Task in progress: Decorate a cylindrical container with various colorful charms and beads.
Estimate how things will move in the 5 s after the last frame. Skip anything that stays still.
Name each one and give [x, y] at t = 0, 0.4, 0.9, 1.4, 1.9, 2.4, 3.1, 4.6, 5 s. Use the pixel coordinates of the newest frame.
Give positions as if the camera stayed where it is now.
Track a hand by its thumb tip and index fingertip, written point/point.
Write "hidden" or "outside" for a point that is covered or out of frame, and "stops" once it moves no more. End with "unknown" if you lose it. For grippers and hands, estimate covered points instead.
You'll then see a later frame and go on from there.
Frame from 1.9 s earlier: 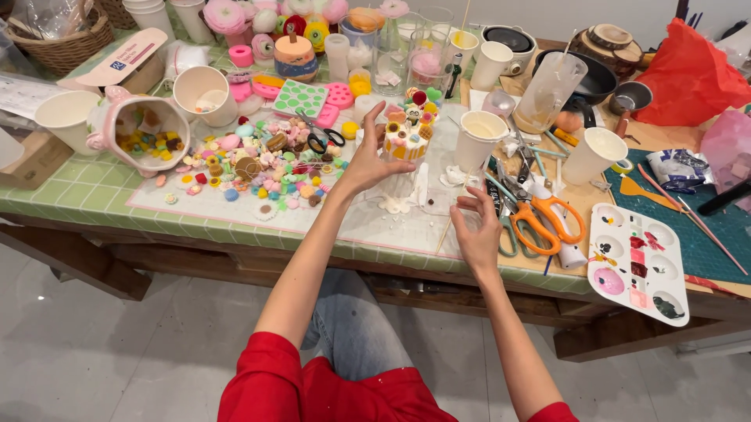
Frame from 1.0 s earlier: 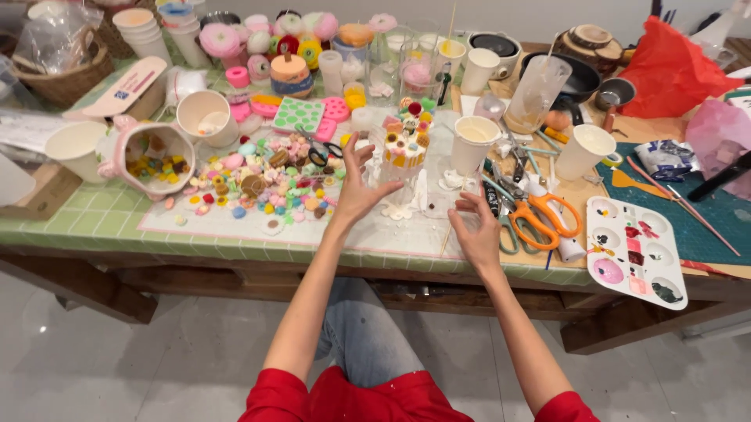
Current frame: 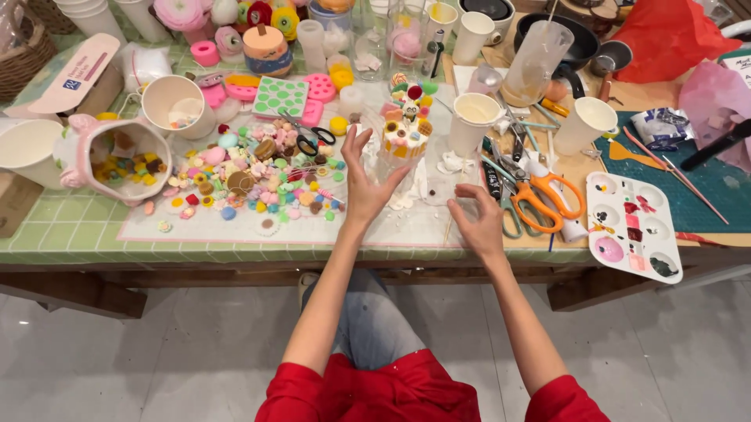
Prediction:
small orange flower charm: hidden hidden hidden hidden hidden hidden hidden [224, 179] [267, 179]
left hand: [408, 170]/[353, 126] [395, 176]/[355, 142] [393, 172]/[359, 137] [402, 171]/[372, 133] [347, 159]/[314, 150] [168, 198]/[165, 187] [194, 224]/[191, 210] [226, 179]/[218, 175] [263, 184]/[264, 172]
right hand: [450, 201]/[459, 187] [449, 204]/[456, 191] [448, 197]/[455, 186] [457, 193]/[461, 182] [458, 197]/[461, 186] [462, 191]/[463, 185] [429, 211]/[427, 201] [400, 219]/[398, 209] [397, 217]/[394, 209]

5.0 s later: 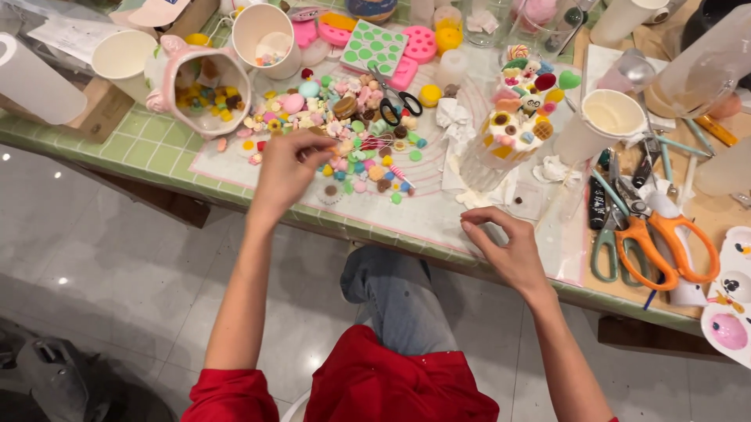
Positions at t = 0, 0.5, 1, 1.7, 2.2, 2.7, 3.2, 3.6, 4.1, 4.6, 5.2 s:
small orange flower charm: [336, 149] [448, 218] [566, 129] [550, 127] [586, 130] [424, 209] [385, 175] stops
left hand: [330, 154]/[334, 140] [445, 219]/[447, 195] [377, 180]/[378, 168] [376, 181]/[375, 167] [366, 177]/[365, 165] [351, 182]/[352, 170] [260, 175]/[261, 165] [245, 165]/[245, 153] [292, 165]/[289, 152] [354, 185]/[353, 179] [361, 177]/[363, 175]
right hand: [468, 227]/[466, 216] [457, 229]/[453, 221] [584, 137]/[580, 129] [564, 136]/[561, 128] [596, 141]/[594, 136] [428, 217]/[431, 211] [395, 193]/[395, 181] [435, 218]/[432, 204] [442, 230]/[440, 216] [438, 231]/[438, 219] [442, 237]/[442, 225]

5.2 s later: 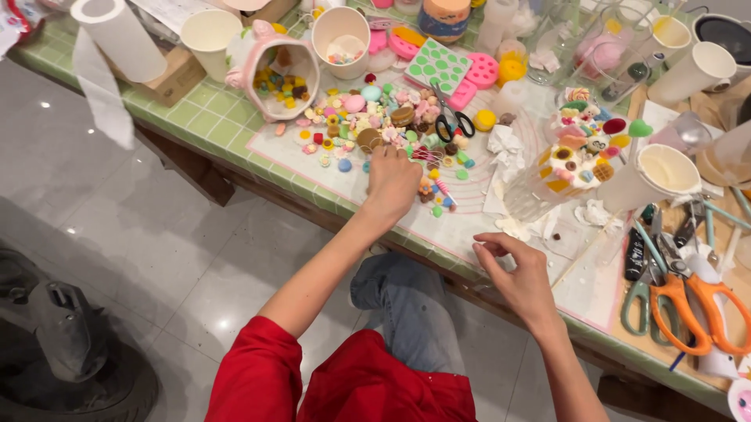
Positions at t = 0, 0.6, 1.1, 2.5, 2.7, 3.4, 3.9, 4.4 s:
small pale blue charm: hidden [488, 215] [628, 187] [612, 159] [613, 159] [615, 159] [611, 159] [609, 158]
left hand: [404, 178]/[406, 177] [484, 216]/[482, 211] [479, 194]/[483, 178] [408, 181]/[409, 175] stops
right hand: [478, 249]/[479, 237] [497, 230]/[497, 211] [647, 191]/[647, 181] [626, 168]/[622, 161] [627, 167]/[623, 160] [630, 168]/[627, 161] [626, 166]/[621, 159] [624, 166]/[620, 160]

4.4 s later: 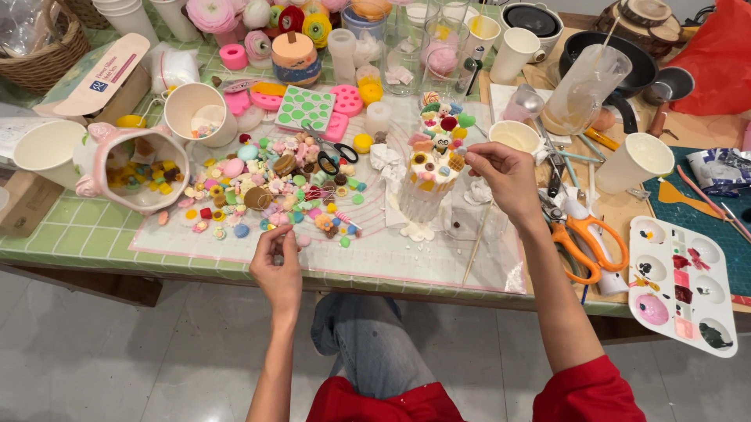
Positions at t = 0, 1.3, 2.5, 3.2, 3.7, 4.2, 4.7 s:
orange-handled scissors: [571, 230] [571, 230] [571, 230] [577, 230] [502, 263] [393, 249] [382, 255]
small pale blue charm: [461, 151] [464, 150] [382, 258] [369, 259] stops
left hand: [290, 233]/[290, 226] [288, 233]/[289, 226] [385, 264]/[383, 256] [255, 182]/[255, 178] [213, 216]/[210, 212] [289, 186]/[296, 186] [306, 189]/[312, 187]
right hand: [470, 156]/[467, 151] [471, 156]/[467, 151] [476, 268]/[476, 249] [581, 250]/[603, 215] [517, 289]/[491, 258] [398, 263]/[376, 254] [386, 267]/[367, 259]

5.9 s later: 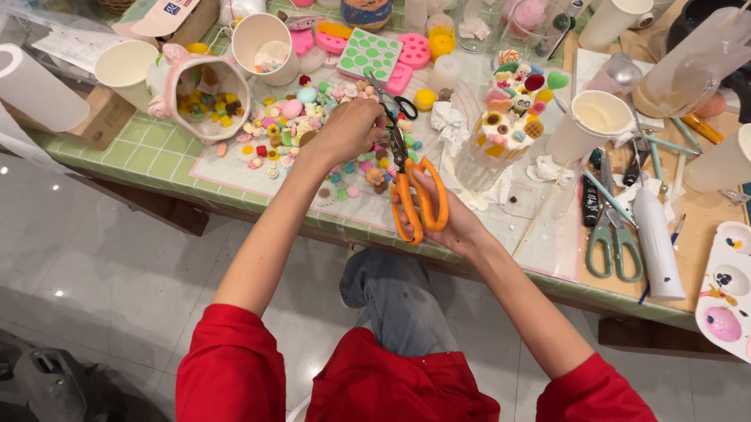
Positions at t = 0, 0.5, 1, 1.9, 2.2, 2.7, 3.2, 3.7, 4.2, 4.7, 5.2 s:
orange-handled scissors: [410, 178] [409, 171] [411, 166] [409, 160] [472, 206] [690, 223] [684, 226] stops
small pale blue charm: [422, 216] [422, 216] [422, 216] [422, 216] [422, 216] [422, 216] [420, 216] [419, 217] [457, 210] [481, 210] [484, 208]
thin coiled white string: [373, 138] [364, 157] [356, 208] [356, 235] [371, 240] [371, 240] hidden hidden hidden hidden hidden
left hand: [379, 133]/[375, 129] [374, 130]/[373, 127] [376, 129]/[372, 129] [369, 125]/[368, 124] [391, 164]/[388, 169] [375, 164]/[371, 162] [458, 239]/[459, 242] [414, 219]/[414, 207] [445, 208]/[451, 208] [468, 205]/[477, 209] [471, 204]/[477, 207]
right hand: [421, 170]/[398, 184] [417, 163]/[397, 181] [412, 160]/[400, 183] [405, 154]/[397, 175] [473, 206]/[458, 207] [665, 240]/[716, 223] [498, 251]/[493, 233] [492, 229]/[483, 223] [470, 239]/[464, 236] [492, 234]/[488, 237] [493, 232]/[489, 233]

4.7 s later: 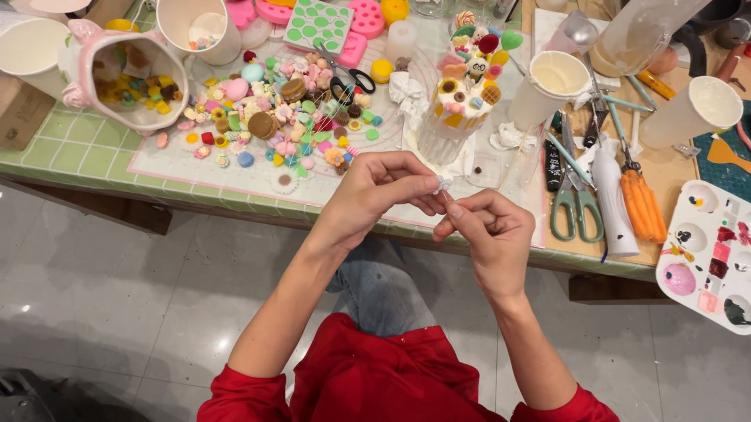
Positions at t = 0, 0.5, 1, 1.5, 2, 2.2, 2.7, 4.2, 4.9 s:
small pale blue charm: [444, 184] [446, 182] [445, 182] [446, 182] [447, 183] [446, 183] [448, 184] [449, 174] [514, 69]
white tube-shaped tool: [613, 199] [613, 199] [613, 199] [613, 199] [613, 199] [613, 199] [613, 199] [628, 189] [645, 203]
left hand: [428, 181]/[437, 185] [430, 180]/[437, 183] [431, 181]/[438, 183] [431, 184]/[437, 183] [433, 184]/[438, 183] [433, 185]/[437, 185] [434, 189]/[438, 188] [443, 183]/[440, 177] [509, 72]/[502, 68]
right hand: [455, 209]/[452, 211] [455, 206]/[452, 207] [455, 204]/[452, 207] [454, 204]/[450, 205] [456, 204]/[449, 203] [454, 204]/[449, 203] [455, 204]/[448, 203] [615, 216]/[633, 193] [633, 185]/[648, 174]

